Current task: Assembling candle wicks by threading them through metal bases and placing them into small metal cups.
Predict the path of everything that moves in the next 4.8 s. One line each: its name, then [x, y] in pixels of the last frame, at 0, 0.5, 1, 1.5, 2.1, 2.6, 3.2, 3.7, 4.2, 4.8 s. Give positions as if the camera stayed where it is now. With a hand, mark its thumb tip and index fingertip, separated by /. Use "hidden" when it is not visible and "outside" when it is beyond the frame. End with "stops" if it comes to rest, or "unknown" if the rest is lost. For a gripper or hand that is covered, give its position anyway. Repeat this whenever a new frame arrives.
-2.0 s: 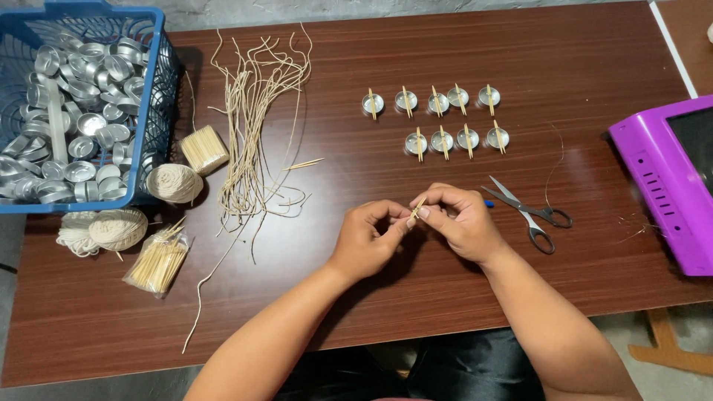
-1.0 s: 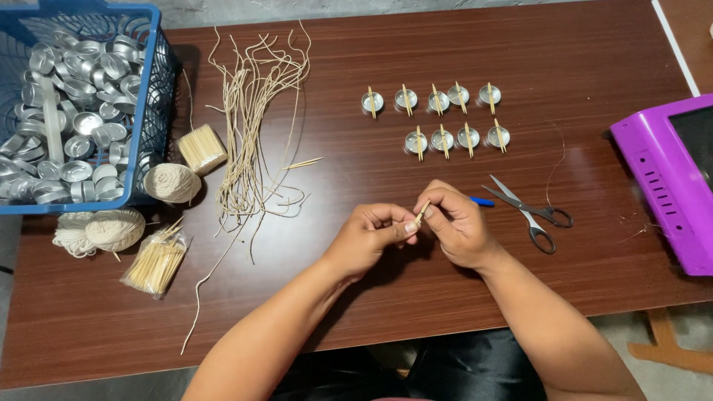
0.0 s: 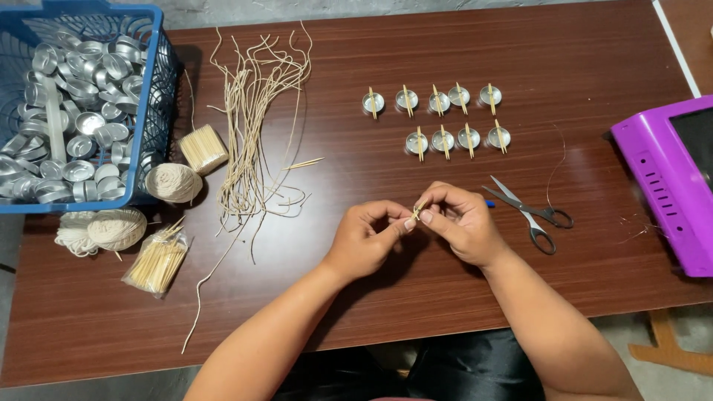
toothpick wick holder with short wick: [417, 213] [421, 216] [419, 213] [420, 210] [418, 210] [416, 205] [400, 189] [399, 189] [394, 192] [393, 195]
left hand: [414, 222]/[416, 218] [418, 227]/[419, 226] [416, 224]/[417, 220] [419, 227]/[419, 220] [413, 223]/[417, 218] [411, 222]/[414, 214] [405, 202]/[404, 199] [374, 189]/[369, 184] [92, 130]/[91, 109] [85, 127]/[77, 117]
right hand: [417, 214]/[414, 210] [418, 217]/[416, 218] [423, 200]/[421, 202] [426, 195]/[425, 199] [424, 197]/[424, 200] [427, 188]/[425, 192] [401, 212]/[397, 215] [402, 207]/[400, 211] [397, 212]/[398, 218] [396, 214]/[397, 221]

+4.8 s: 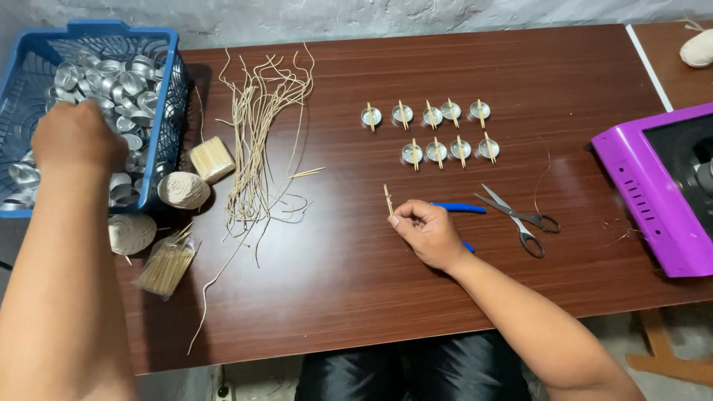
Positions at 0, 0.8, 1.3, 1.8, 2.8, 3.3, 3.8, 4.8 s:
left hand: [101, 138]/[93, 129] [385, 219]/[382, 193] [385, 223]/[378, 199] [385, 221]/[378, 198] [388, 206]/[389, 203] [388, 207]/[388, 204] [381, 220]/[382, 198] [384, 211]/[377, 188]
right hand: [392, 219]/[393, 226] [401, 223]/[399, 229] [402, 222]/[399, 228] [402, 223]/[400, 231] [400, 217]/[402, 233] [411, 225]/[411, 230] [399, 215]/[398, 206] [397, 206]/[398, 193]

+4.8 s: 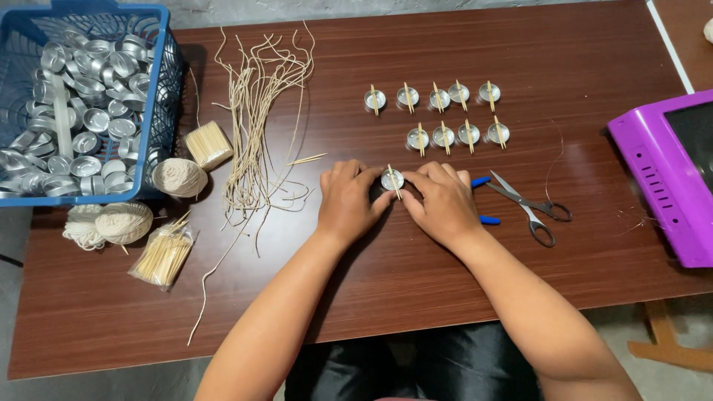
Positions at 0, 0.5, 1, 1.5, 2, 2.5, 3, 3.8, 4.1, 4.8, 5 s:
toothpick wick holder with short wick: [394, 182] [394, 164] [395, 150] [395, 148] [394, 149] [394, 149] [394, 150] [392, 143] stops
small metal cup: [392, 179] [392, 162] [392, 148] [393, 148] [392, 149] [392, 149] [393, 149] [392, 142] stops
left hand: [390, 198]/[382, 174] [391, 179]/[381, 157] [394, 164]/[382, 143] [394, 166]/[381, 145] [395, 166]/[380, 146] [396, 169]/[380, 147] [389, 166]/[379, 149] [378, 165]/[375, 151] [376, 165]/[374, 150] [358, 138]/[365, 127] [364, 156]/[359, 160]
right hand: [403, 193]/[404, 180] [411, 193]/[413, 179] [414, 183]/[411, 172] [407, 182]/[404, 174] [412, 182]/[411, 174] [411, 185]/[405, 182] [408, 189]/[401, 184] [409, 189]/[404, 186] [408, 189]/[403, 184] [375, 252]/[383, 253] [377, 248]/[381, 247]

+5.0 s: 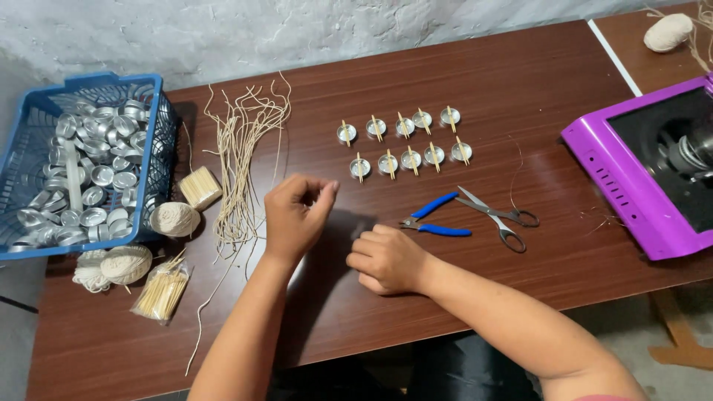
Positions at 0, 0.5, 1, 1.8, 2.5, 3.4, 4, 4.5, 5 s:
small metal cup: hidden hidden hidden hidden [249, 207] [353, 250] stops
length of beige wick string: hidden hidden hidden hidden hidden hidden [204, 207] [142, 159] [250, 148]
left hand: [334, 186]/[329, 190] [272, 293]/[262, 287] [174, 254]/[159, 277] [133, 203]/[142, 190] [261, 220]/[246, 198] [284, 237]/[270, 224] [164, 207]/[164, 196] outside [277, 198]/[279, 189]
right hand: [357, 267]/[361, 266] [432, 236]/[425, 201] [417, 223]/[416, 194] [410, 207]/[414, 198] stops

